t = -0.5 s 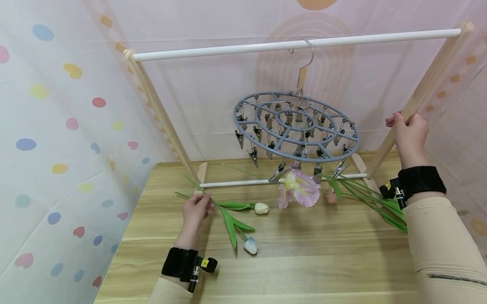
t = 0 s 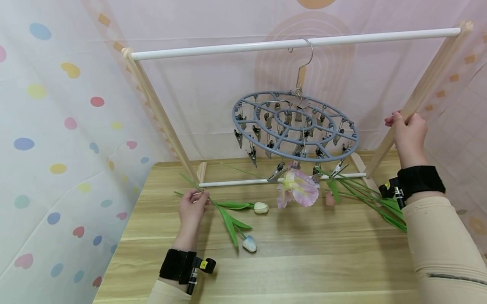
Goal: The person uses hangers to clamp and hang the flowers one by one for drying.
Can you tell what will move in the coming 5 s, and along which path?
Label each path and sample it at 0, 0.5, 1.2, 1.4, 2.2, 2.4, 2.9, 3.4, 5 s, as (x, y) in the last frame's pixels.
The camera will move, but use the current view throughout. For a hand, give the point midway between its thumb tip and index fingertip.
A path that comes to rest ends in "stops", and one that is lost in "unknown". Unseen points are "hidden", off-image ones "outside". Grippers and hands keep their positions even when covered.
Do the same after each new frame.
right hand: (379, 112) (380, 113) (380, 113) (380, 113) (410, 128) (406, 144) (319, 194) (234, 221) (226, 143)

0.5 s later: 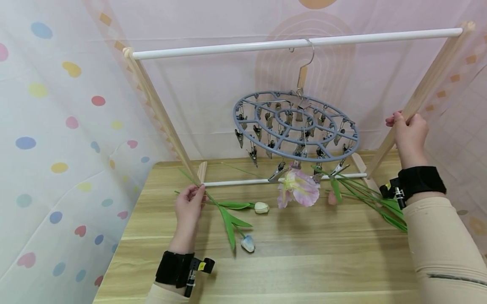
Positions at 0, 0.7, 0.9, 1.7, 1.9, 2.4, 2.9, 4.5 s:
right hand: (381, 113) (381, 114) (381, 114) (411, 128) (408, 145) (320, 194) (234, 221) (227, 143)

